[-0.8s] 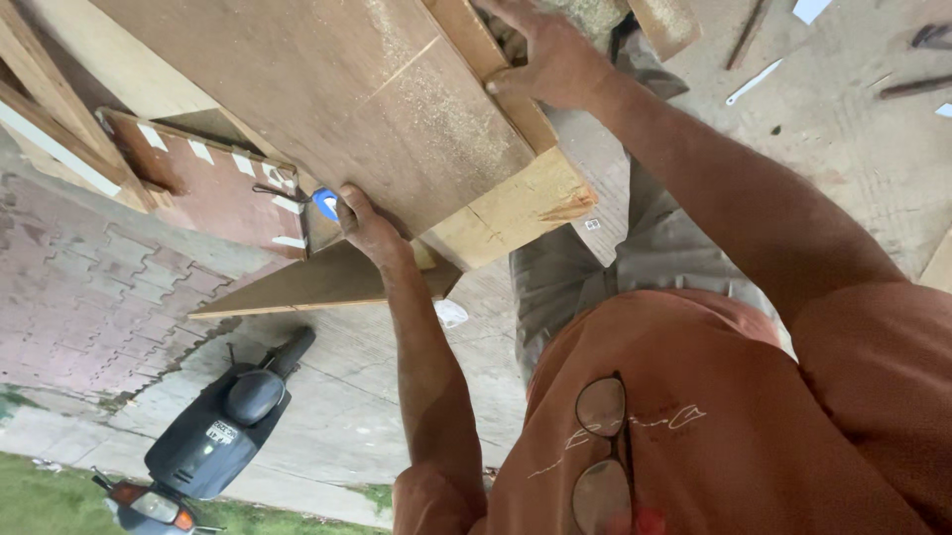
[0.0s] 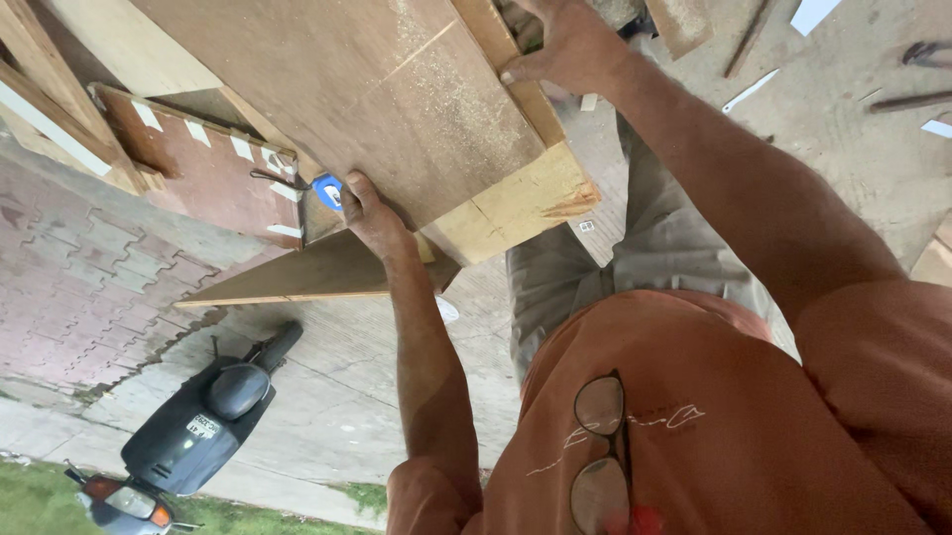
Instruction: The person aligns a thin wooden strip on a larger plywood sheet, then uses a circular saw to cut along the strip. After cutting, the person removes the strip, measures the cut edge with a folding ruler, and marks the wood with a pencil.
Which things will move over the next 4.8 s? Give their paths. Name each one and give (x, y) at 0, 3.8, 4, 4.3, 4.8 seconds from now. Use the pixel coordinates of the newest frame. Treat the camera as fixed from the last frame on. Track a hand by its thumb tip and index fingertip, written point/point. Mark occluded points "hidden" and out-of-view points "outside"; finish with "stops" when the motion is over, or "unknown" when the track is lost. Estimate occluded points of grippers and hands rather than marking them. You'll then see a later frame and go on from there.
left hand: (351, 176)/(363, 168) (219, 49)/(199, 36) (274, 93)/(251, 76) (344, 154)/(315, 130) (341, 154)/(316, 127)

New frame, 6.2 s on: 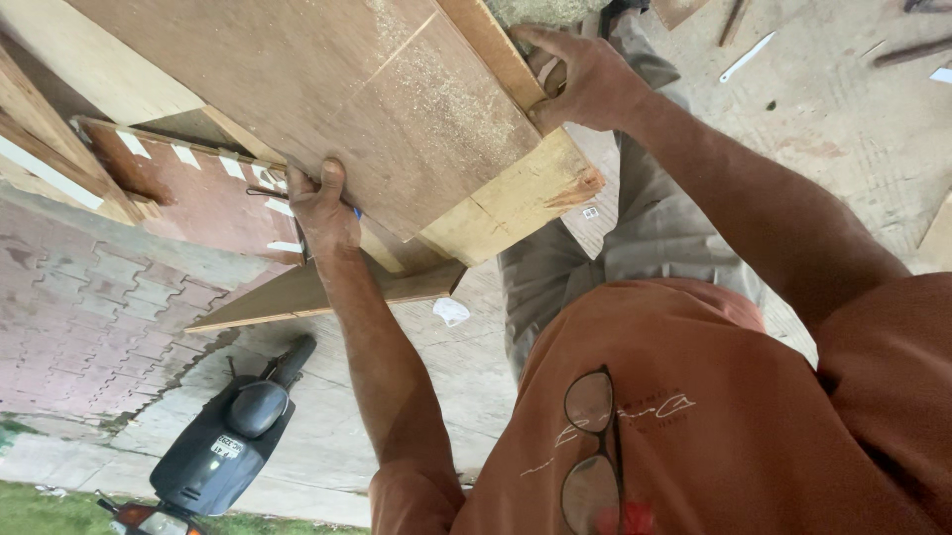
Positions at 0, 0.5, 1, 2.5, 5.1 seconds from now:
brown plywood sheet: (339, 86) (315, 34) (344, 90) stops
thin wooden strip: (495, 53) outside (464, 1) outside outside
left hand: (336, 161)/(310, 135) (339, 162)/(293, 140) (367, 41)/(315, 5) outside unknown
right hand: (541, 123)/(520, 28) (541, 118)/(521, 16) (542, 118)/(524, 17) outside (686, 232)/(695, 207)

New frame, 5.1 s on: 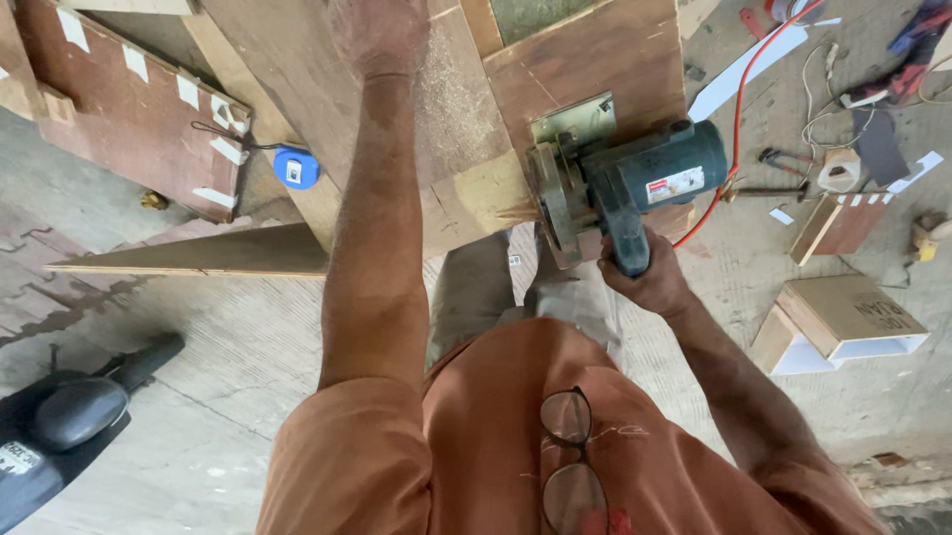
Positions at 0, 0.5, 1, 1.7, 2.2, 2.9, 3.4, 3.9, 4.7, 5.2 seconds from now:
teal circular saw with wooden base: (625, 175) (630, 168) (631, 130) (613, 60) (604, 25) outside outside outside outside outside
right hand: (602, 264)/(611, 245) (605, 260)/(613, 246) (606, 231)/(614, 216) (593, 180)/(600, 161) (592, 152)/(599, 136) (584, 103)/(589, 97) (581, 80)/(587, 71) (583, 67)/(589, 55) outside outside

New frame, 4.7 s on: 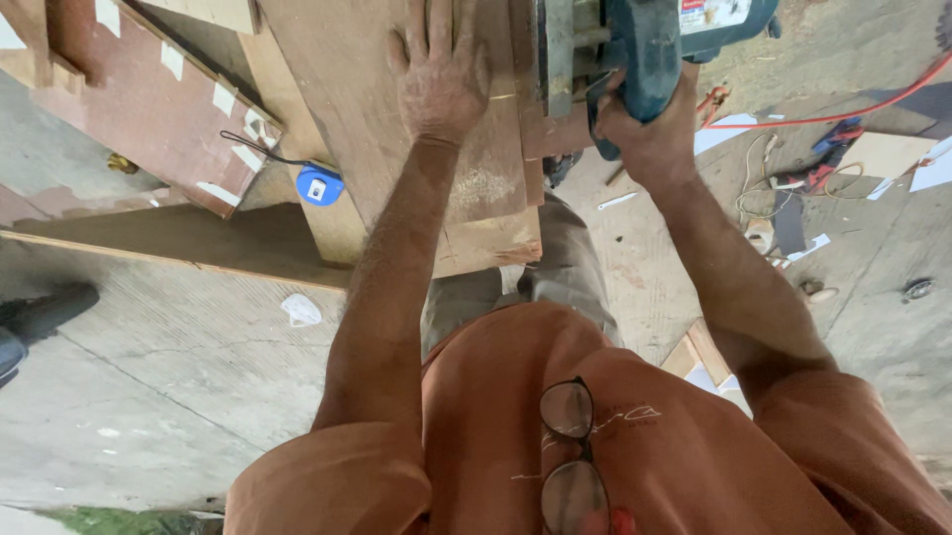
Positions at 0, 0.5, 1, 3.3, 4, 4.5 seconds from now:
teal circular saw with wooden base: (647, 37) (646, 25) (640, 13) hidden hidden outside
left hand: (480, 51)/outside (484, 51)/outside (488, 52)/outside (486, 41)/outside (483, 37)/outside (498, 32)/outside
right hand: (606, 100)/(614, 88) (615, 60)/(622, 52) (622, 17)/(633, 3) unknown

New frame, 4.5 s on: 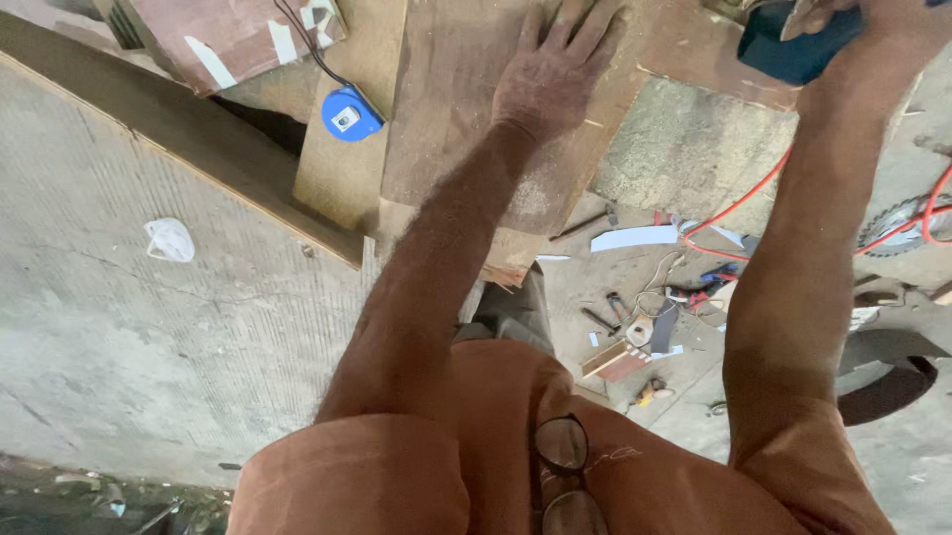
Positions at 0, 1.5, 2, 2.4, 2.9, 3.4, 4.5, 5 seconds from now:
teal circular saw with wooden base: (788, 37) hidden (827, 64) (890, 226) (944, 232) (903, 256) (849, 270) (868, 250)
left hand: (588, 73)/(619, 14) (592, 69)/(611, 10) (592, 63)/(608, 1) (581, 58)/(595, 3) (562, 58)/(581, 2) (550, 58)/outside (550, 54)/outside (578, 56)/(587, 2)

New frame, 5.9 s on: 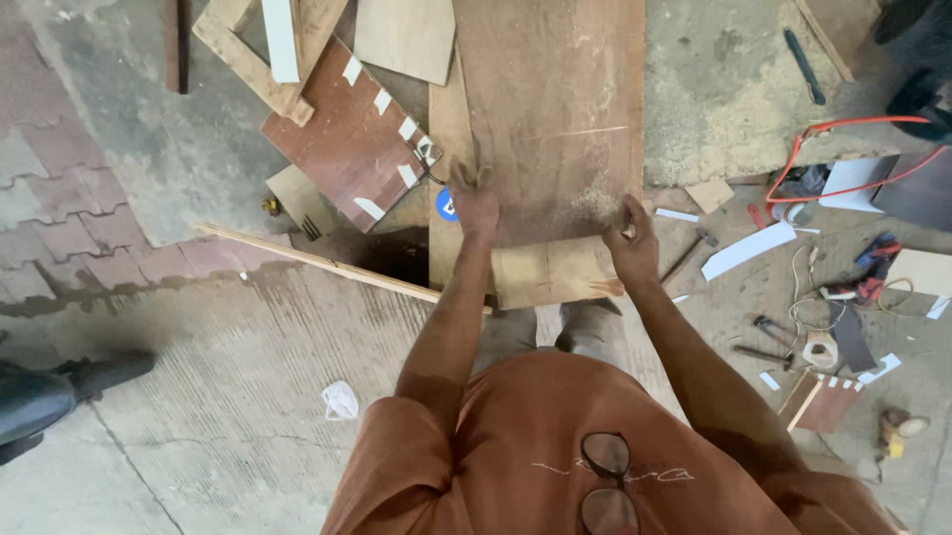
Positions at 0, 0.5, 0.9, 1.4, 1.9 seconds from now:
brown plywood sheet: (547, 104) (429, 69) (523, 72) (523, 72) hidden
blue tape measure: (446, 204) (446, 204) (436, 199) (612, 303) (789, 503)
left hand: (496, 163)/(468, 150) (381, 67)/(360, 40) (442, 217)/(444, 186) (617, 307)/(622, 290) (793, 533)/(818, 513)
right hand: (607, 227)/(631, 196) (483, 143)/(496, 97) (548, 353)/(549, 322) (700, 420)/(701, 402) (763, 506)/(783, 495)

